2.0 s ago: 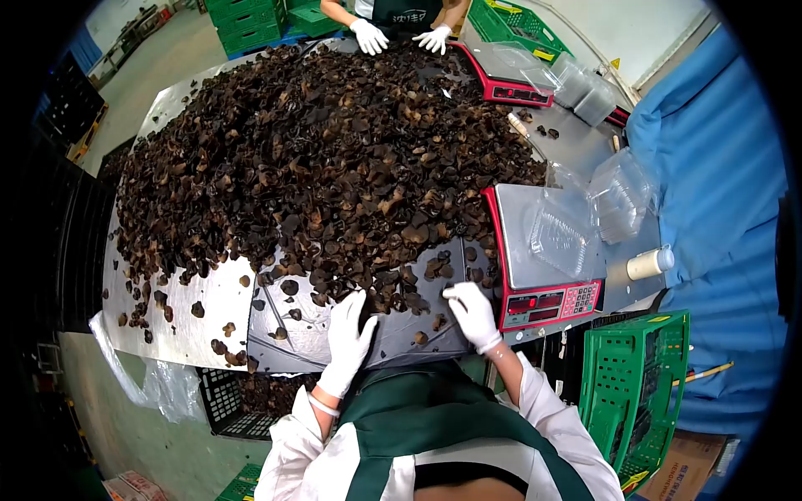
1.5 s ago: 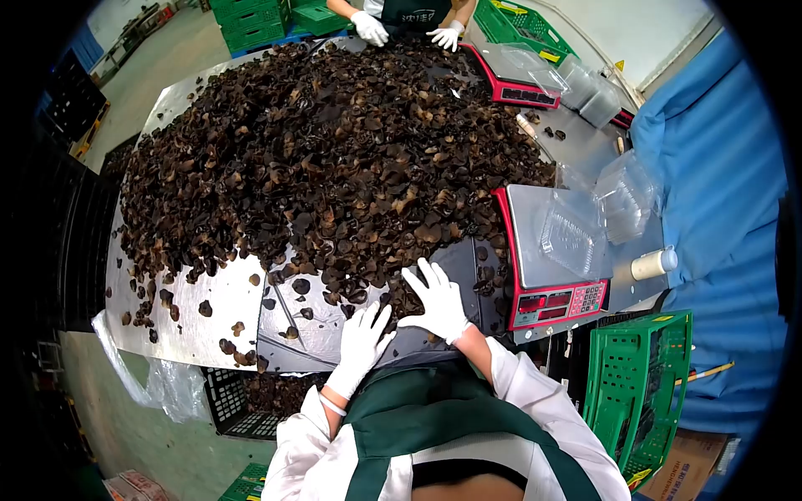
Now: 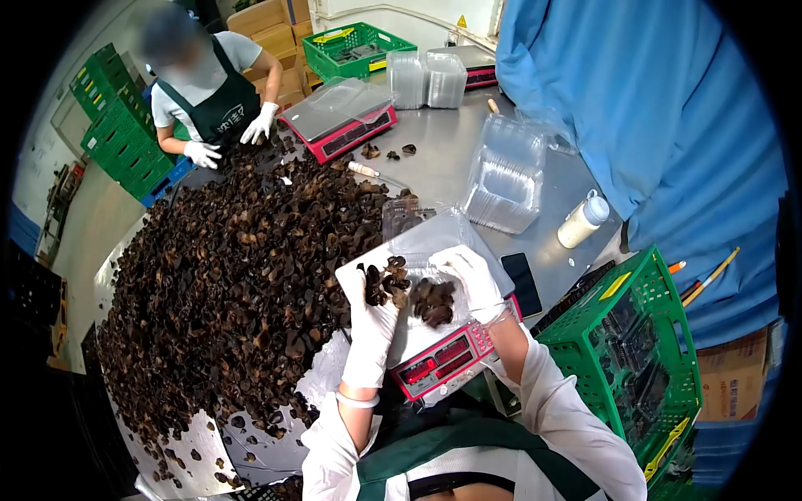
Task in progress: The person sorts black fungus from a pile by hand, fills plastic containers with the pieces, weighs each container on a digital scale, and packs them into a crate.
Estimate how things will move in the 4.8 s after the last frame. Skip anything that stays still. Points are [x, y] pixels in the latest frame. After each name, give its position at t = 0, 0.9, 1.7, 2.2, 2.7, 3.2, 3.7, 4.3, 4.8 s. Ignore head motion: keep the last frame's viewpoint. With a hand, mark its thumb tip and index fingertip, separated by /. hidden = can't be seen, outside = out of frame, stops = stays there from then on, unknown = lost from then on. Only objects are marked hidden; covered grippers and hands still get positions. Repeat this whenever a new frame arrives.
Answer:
small clump of black fungus: hidden hidden [294, 455] [297, 453] [270, 469] hidden hidden hidden hidden
left hand: [354, 274]/[373, 264] [370, 386]/[360, 372] [290, 458]/[282, 445] [282, 452]/[291, 441] [259, 470]/[262, 458] [260, 465]/[252, 453] [301, 430]/[285, 415] [312, 430]/[301, 416] [303, 407]/[301, 399]
right hand: [447, 260]/[437, 258] [440, 303]/[437, 294] [306, 398]/[300, 395] [293, 432]/[288, 421] [290, 450]/[281, 439] [291, 355]/[275, 321] [336, 415]/[314, 407] [340, 395]/[325, 383] [335, 431]/[323, 422]

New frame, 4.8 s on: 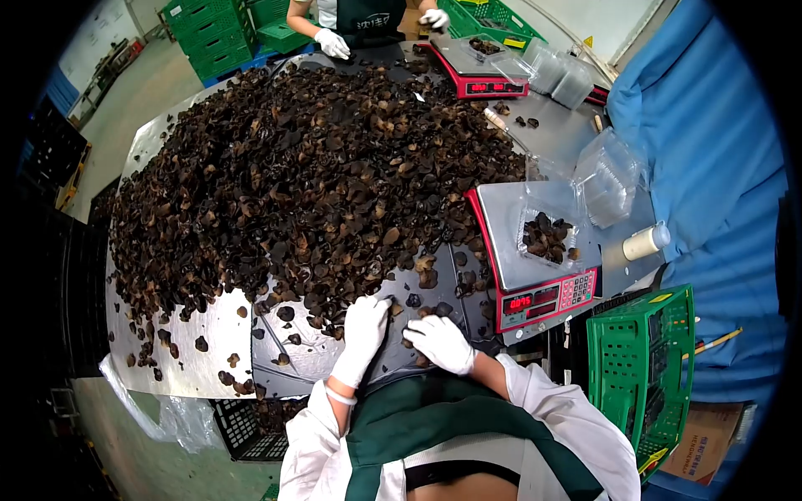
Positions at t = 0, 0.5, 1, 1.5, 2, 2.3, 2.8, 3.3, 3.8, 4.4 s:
handful of black fungus: hidden hidden hidden hidden hidden hidden hidden [339, 331] [373, 305] [511, 227]
handful of black fungus: hidden hidden hidden hidden hidden hidden hidden [396, 304] [434, 286] [574, 230]
left hand: [385, 312]/[388, 302] [353, 336]/[352, 329] [318, 355]/[315, 347] [324, 354]/[319, 346] [388, 352]/[363, 320] [380, 338]/[377, 318] [369, 348]/[366, 329] [324, 321]/[338, 309] [342, 296]/[363, 276] [488, 209]/[505, 201]
right hand: [417, 345]/[408, 332] [442, 292]/[443, 290] [422, 319]/[425, 315] [404, 362]/[398, 351] [420, 353]/[414, 329] [418, 346]/[412, 328] [385, 319]/[378, 303] [395, 289]/[381, 278] [462, 258]/[428, 248] [595, 216]/[571, 194]

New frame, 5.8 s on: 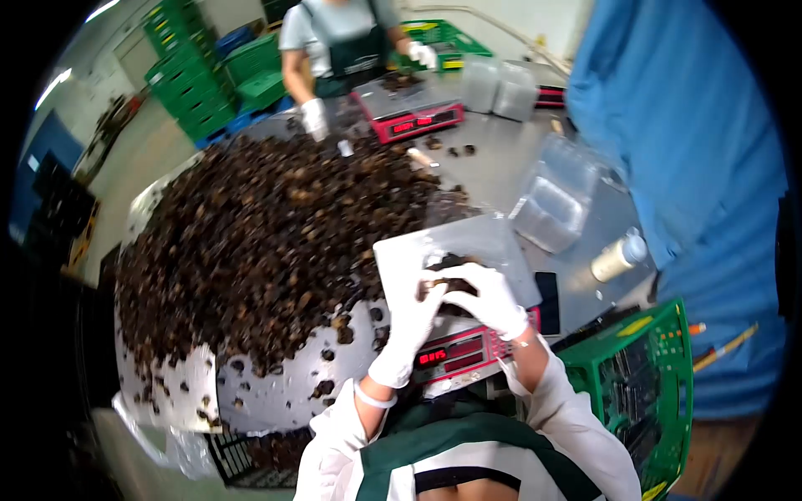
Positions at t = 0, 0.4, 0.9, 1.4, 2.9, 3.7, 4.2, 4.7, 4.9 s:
small clump of black fungus: hidden hidden hidden hidden [336, 323] [254, 387] hidden hidden hidden
small clump of black fungus: hidden hidden hidden hidden hidden hidden [436, 260] [353, 392] [296, 406]
left hand: [442, 287]/[438, 280] [272, 381]/[268, 377] [279, 392]/[270, 384] [326, 380]/[324, 370] [331, 330]/[336, 309] [249, 383]/[251, 376] [248, 444]/[234, 445] [331, 380]/[349, 371] [285, 397]/[296, 394]
right hand: [451, 297]/[448, 277] [466, 295]/[468, 278] [330, 405]/[318, 400] [336, 342]/[329, 320] [442, 311]/[438, 285] [548, 258]/[540, 250] [452, 264]/[453, 252] [359, 388]/[355, 376] [370, 391]/[360, 373]

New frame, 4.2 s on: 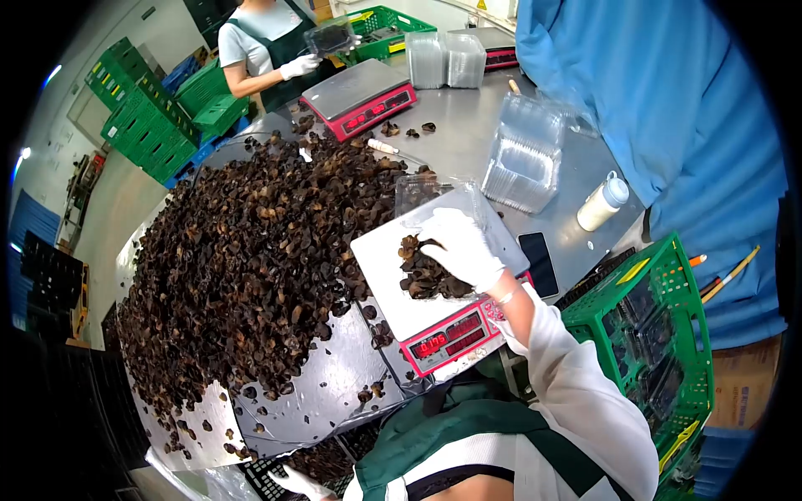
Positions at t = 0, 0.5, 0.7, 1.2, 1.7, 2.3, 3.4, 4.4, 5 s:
small clump of black fungus: [411, 247] [359, 396] [311, 421] hidden hidden hidden hidden hidden hidden
left hand: [279, 467]/[266, 470] [336, 389]/[351, 376] [298, 414]/[308, 409] [261, 344]/[231, 327] [300, 308]/[281, 290] [355, 355]/[340, 337] [298, 382]/[285, 376] [359, 379]/[356, 382] [362, 383]/[365, 377]
right hand: [428, 248]/[426, 235] [363, 392]/[356, 381] [374, 393]/[360, 376] [388, 404]/[376, 391] [415, 406]/[406, 394] [399, 397]/[388, 388] [402, 397]/[390, 388] [374, 399]/[363, 373] [429, 287]/[428, 266]

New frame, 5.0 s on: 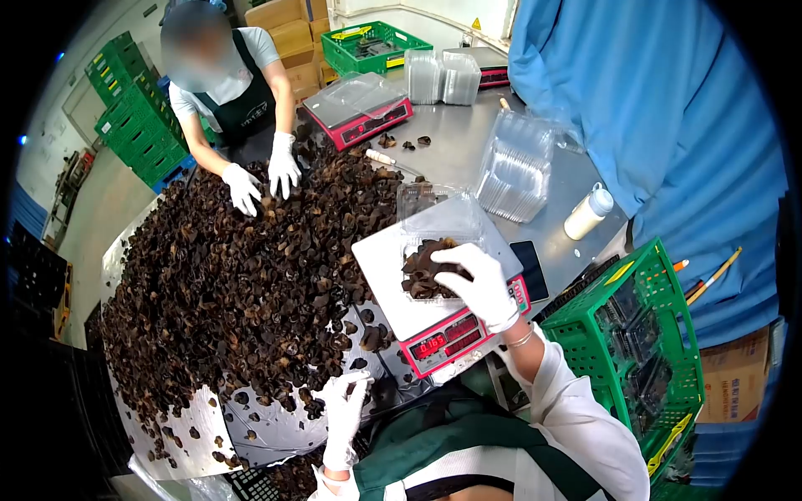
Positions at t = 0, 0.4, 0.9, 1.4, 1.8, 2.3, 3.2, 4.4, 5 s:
clear plastic clamshell container: [437, 262] [437, 262] [437, 262] [439, 265] [441, 269] [451, 265] [671, 413] hidden hidden
clear plastic clamshell container: hidden hidden hidden hidden hidden hidden hidden [517, 171] [439, 271]
left hand: [364, 383]/[367, 377] [378, 374]/[383, 362] [354, 348]/[347, 335] [400, 303]/[396, 286] [394, 307]/[399, 299] [422, 309]/[412, 302] [480, 284]/[484, 279] [431, 352]/[426, 322] [288, 433]/[279, 411]
right hand: [438, 281]/[437, 261] [398, 400]/[383, 376] [486, 266]/[481, 259] [483, 214]/[481, 198] [484, 255]/[486, 238] [504, 285]/[503, 288] [704, 402]/[704, 404] [527, 185]/[537, 182] [464, 324]/[462, 297]

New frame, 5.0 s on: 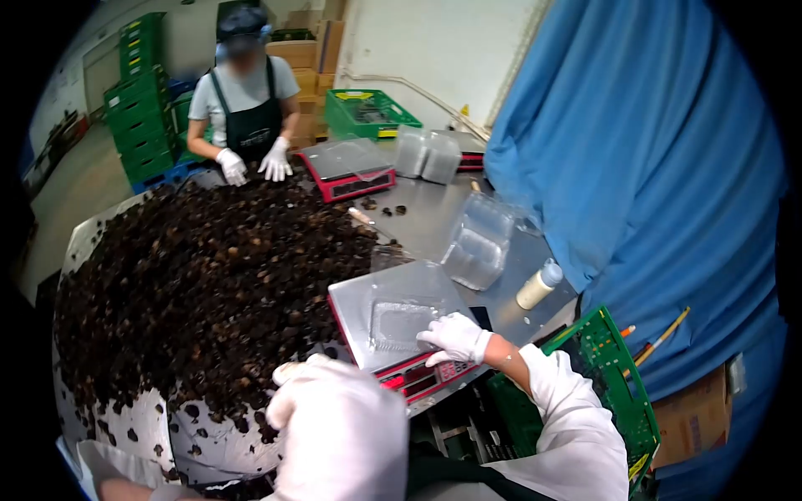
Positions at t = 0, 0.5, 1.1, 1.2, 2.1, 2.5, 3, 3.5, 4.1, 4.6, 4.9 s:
handful of black fungus: hidden hidden hidden hidden hidden hidden hidden hidden [295, 404] [306, 383] [313, 386]
left hand: [286, 408]/[281, 385] [185, 452]/[180, 432] [189, 453]/[184, 442] [225, 450]/[218, 441] [271, 408]/[258, 387] [269, 434]/[261, 418] [203, 447]/[195, 437] [266, 442]/[232, 414] [273, 450]/[258, 426] [235, 424]/[234, 415] [228, 403]/[235, 391]
right hand: [427, 362]/[426, 339] [336, 396]/[329, 373] [338, 411]/[334, 395] [322, 412]/[317, 398] [296, 385]/[280, 366] [297, 394]/[290, 382] [265, 457]/[251, 434] [309, 413]/[308, 368] [301, 418]/[290, 383] [308, 377]/[304, 371] [317, 367]/[298, 362]

